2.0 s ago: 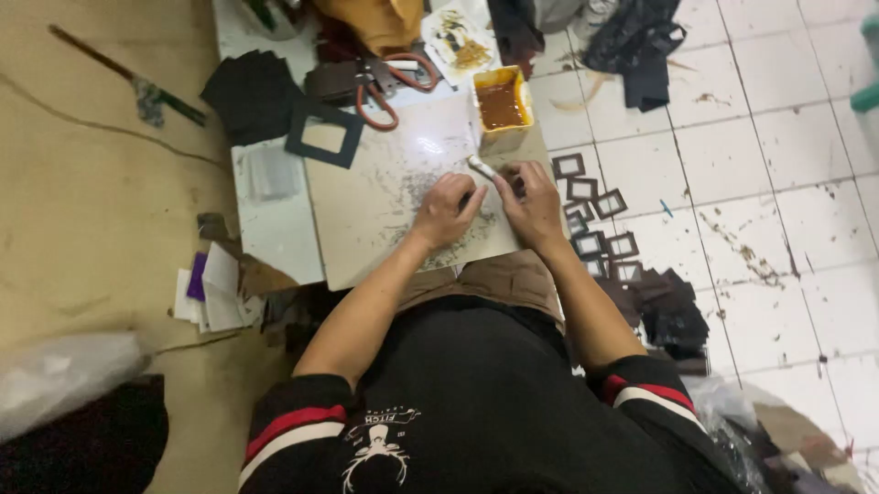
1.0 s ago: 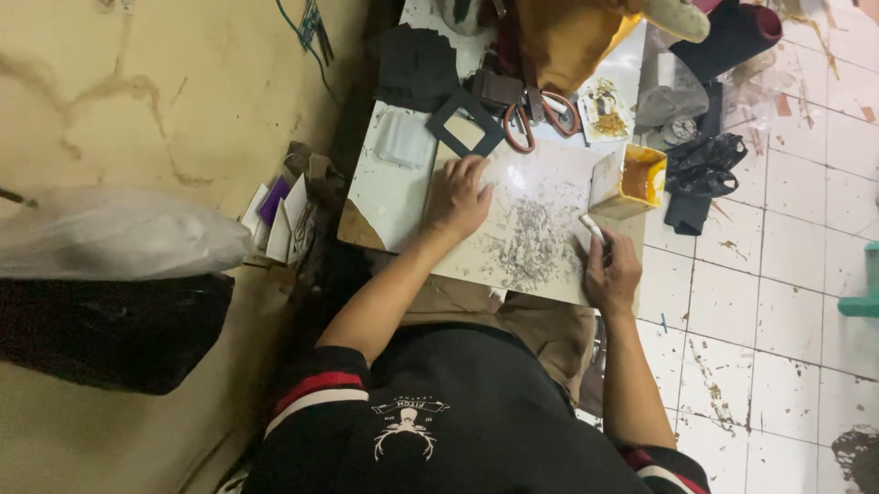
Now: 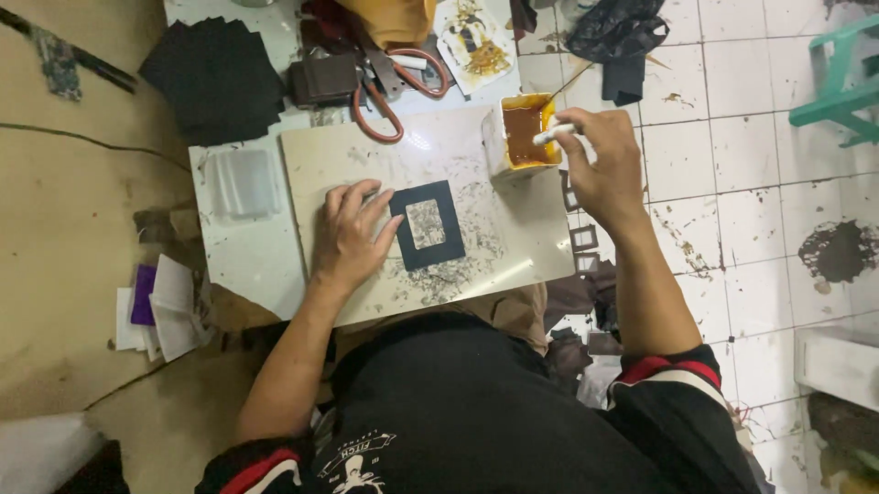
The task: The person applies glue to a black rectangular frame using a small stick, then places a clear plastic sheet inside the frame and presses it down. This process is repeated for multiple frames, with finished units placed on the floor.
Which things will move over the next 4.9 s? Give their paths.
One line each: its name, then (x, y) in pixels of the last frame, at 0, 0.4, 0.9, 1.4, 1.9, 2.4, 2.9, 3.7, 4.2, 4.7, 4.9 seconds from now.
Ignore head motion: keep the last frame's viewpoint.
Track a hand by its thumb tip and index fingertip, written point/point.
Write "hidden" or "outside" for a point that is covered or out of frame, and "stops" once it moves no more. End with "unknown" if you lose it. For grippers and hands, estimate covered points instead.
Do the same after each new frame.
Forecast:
small white glue stick: (555, 133) (533, 128) (543, 123) (544, 139) (689, 65) (430, 197) (407, 195) (413, 231) (445, 233) (450, 225) (441, 224)
left hand: (399, 218)/(391, 195) (395, 214)/(390, 194) (393, 217)/(391, 192) (393, 218)/(389, 190) (389, 219)/(386, 195) (386, 219)/(388, 201) (384, 219)/(388, 201) (388, 216)/(385, 196) (396, 214)/(396, 197) (387, 235)/(381, 210) (392, 260)/(378, 241)
right hand: (556, 132)/(556, 116) (534, 126)/(531, 107) (546, 122)/(541, 98) (548, 131)/(541, 115) (725, 56)/(694, 73) (435, 191)/(429, 171) (414, 190)/(409, 175) (415, 230)/(407, 217) (448, 233)/(443, 217) (456, 224)/(449, 209) (443, 222)/(437, 207)

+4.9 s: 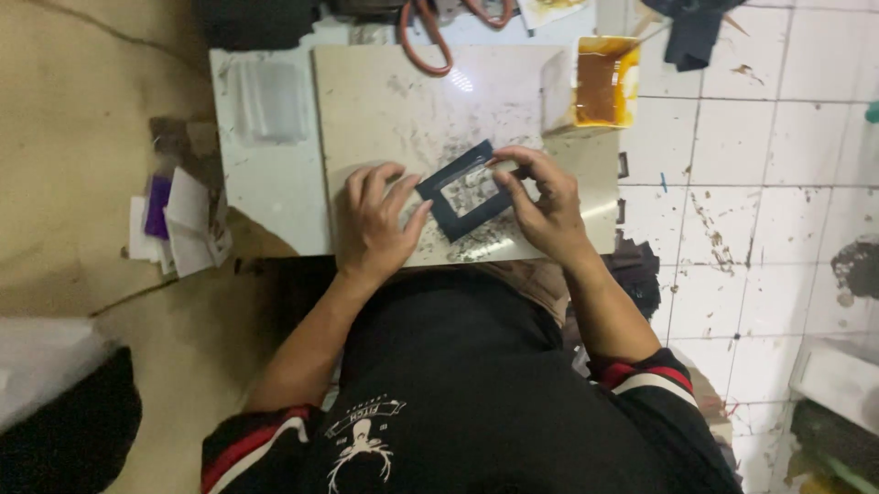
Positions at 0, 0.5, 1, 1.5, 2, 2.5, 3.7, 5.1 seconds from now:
small white glue stick: (494, 172) (451, 160) (450, 181) (477, 199) (619, 84) (629, 83) (449, 144) (471, 184)
black rectangular frame: (467, 191) (464, 182) (468, 179) (470, 180) (496, 207) (461, 183) (461, 180) (468, 202)
left hand: (428, 205)/(416, 181) (425, 181)/(424, 161) (425, 180)/(424, 163) (426, 179)/(424, 164) (464, 202)/(475, 184) (461, 143)/(478, 116) (423, 170)/(425, 146) (445, 147)/(455, 128)
right hand: (497, 170)/(493, 152) (456, 160)/(450, 146) (456, 179)/(441, 168) (486, 202)/(473, 197) (624, 84)/(622, 66) (637, 78)/(629, 61) (455, 141)/(454, 131) (480, 183)/(474, 171)

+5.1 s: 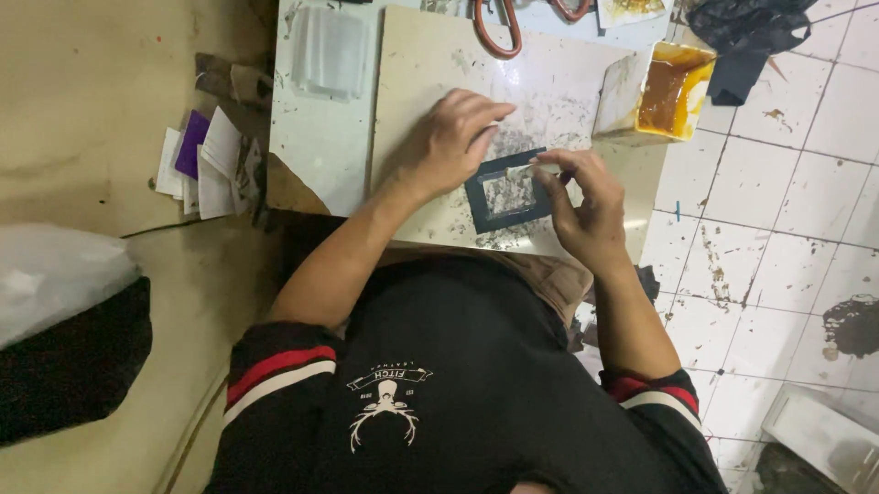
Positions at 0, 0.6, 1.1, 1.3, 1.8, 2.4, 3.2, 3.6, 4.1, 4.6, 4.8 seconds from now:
small white glue stick: (533, 169) (506, 155) (497, 163) (494, 182) (587, 166) (604, 158) (603, 161) (603, 153) stops
clear plastic sheet: hidden hidden hidden hidden hidden hidden (437, 115) (517, 200) (512, 199) (504, 190) (503, 186)
left hand: (498, 131)/(512, 114) (466, 156)/(467, 144) (470, 157)/(470, 141) (470, 155)/(470, 142) (466, 157)/(471, 146) (368, 87)/(359, 64) (413, 125)/(408, 143) (495, 199)/(503, 199) (492, 197)/(486, 206) (481, 191)/(474, 199) (482, 185)/(473, 195)
right hand: (538, 170)/(537, 157) (510, 155)/(507, 145) (507, 158)/(500, 152) (501, 179)/(496, 170) (596, 174)/(604, 163) (611, 175)/(625, 177) (597, 178)/(614, 169) (535, 198)/(536, 196) (529, 205)/(532, 213) (527, 197)/(534, 207) (526, 194)/(535, 206)

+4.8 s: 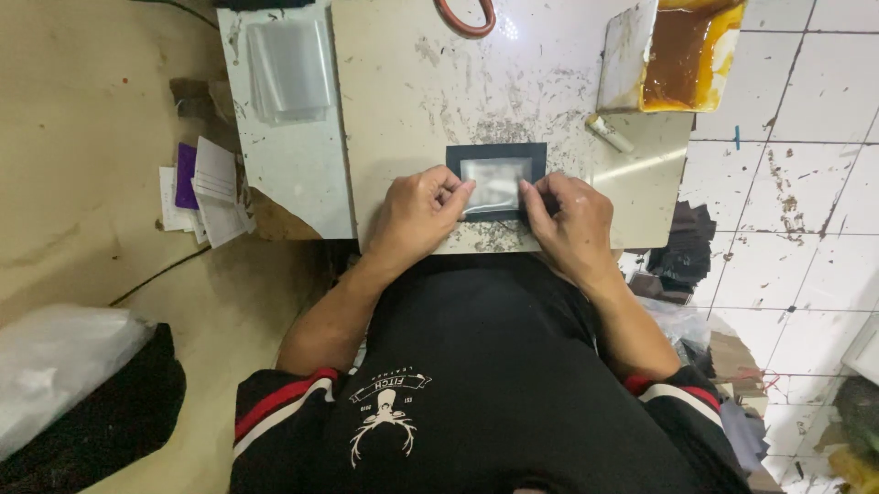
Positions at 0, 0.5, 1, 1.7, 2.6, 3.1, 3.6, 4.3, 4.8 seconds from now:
clear plastic sheet: (494, 185) (493, 184) (497, 182) (499, 176) (502, 164) stops
left hand: (469, 190)/(461, 200) (467, 182)/(457, 198) (469, 182)/(455, 200) (468, 185)/(452, 200) (473, 192)/(471, 167) (508, 201)/(505, 171) (474, 232)/(481, 216) (456, 232)/(461, 219) (456, 234)/(457, 219)
right hand: (522, 189)/(535, 200) (520, 185)/(537, 200) (518, 185)/(537, 202) (518, 187)/(539, 201) (524, 159)/(562, 136) (525, 204)/(560, 167) (517, 205)/(553, 162) (476, 168)/(487, 113) (480, 157)/(480, 98)

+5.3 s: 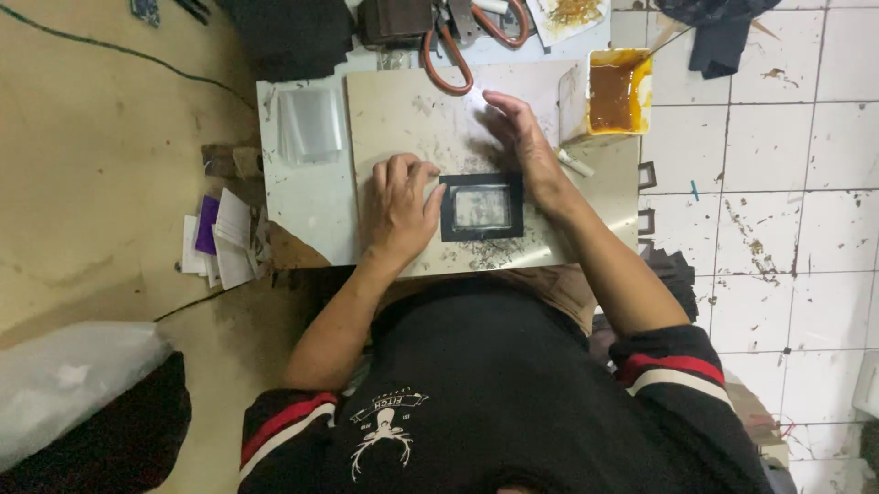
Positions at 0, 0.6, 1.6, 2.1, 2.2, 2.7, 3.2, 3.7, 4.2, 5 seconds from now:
small white glue stick: (575, 163) (575, 163) (575, 163) (575, 163) (575, 163) (575, 163) (579, 152) (559, 176) (696, 114) (628, 80)
black rectangular frame: (481, 207) (506, 221) (682, 199) (612, 159) (612, 159) (612, 159) hidden hidden hidden hidden
clear plastic sheet: (481, 207) (491, 223) (672, 200) (612, 159) (612, 159) (612, 159) hidden hidden hidden hidden
black rectangular frame: hidden hidden hidden hidden hidden hidden hidden hidden (461, 145) (494, 194)
left hand: (443, 188)/(434, 176) (500, 209)/(506, 201) (577, 187)/(571, 190) (577, 186)/(572, 192) (582, 184)/(574, 191) (602, 179)/(579, 191) (470, 109)/(480, 90) (328, 38)/(324, 26) (433, 134)/(444, 116) (479, 153)/(476, 151)
right hand: (528, 122)/(486, 100) (511, 224)/(509, 184) (761, 199)/(755, 204) (636, 217)/(630, 221) (611, 232)/(607, 234) (702, 198)/(678, 210) (578, 165)/(608, 162) (560, 182)/(563, 174) (702, 115)/(722, 85) (631, 79)/(631, 54)

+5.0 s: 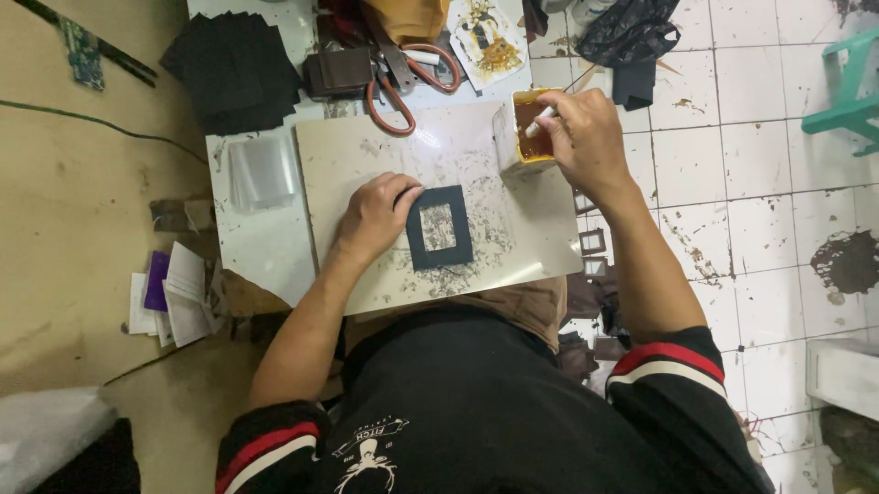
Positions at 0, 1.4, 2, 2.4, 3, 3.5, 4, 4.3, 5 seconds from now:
small white glue stick: (541, 121) (428, 195) (429, 228) (429, 251) (461, 219) (484, 211) (434, 207) (416, 211) (423, 251)
left hand: (421, 192)/(419, 190) (401, 208)/(404, 200) (403, 204)/(402, 195) (409, 207)/(405, 194) (399, 236)/(403, 207) (455, 183)/(472, 181) (390, 218)/(392, 204) (391, 228)/(393, 215) (395, 230)/(391, 214)
right hand: (543, 120)/(540, 100) (430, 191)/(431, 183) (432, 226)/(429, 219) (433, 248)/(430, 245) (466, 217)/(465, 207) (491, 209)/(493, 198) (429, 210)/(425, 201) (418, 212)/(414, 204) (424, 255)/(422, 249)

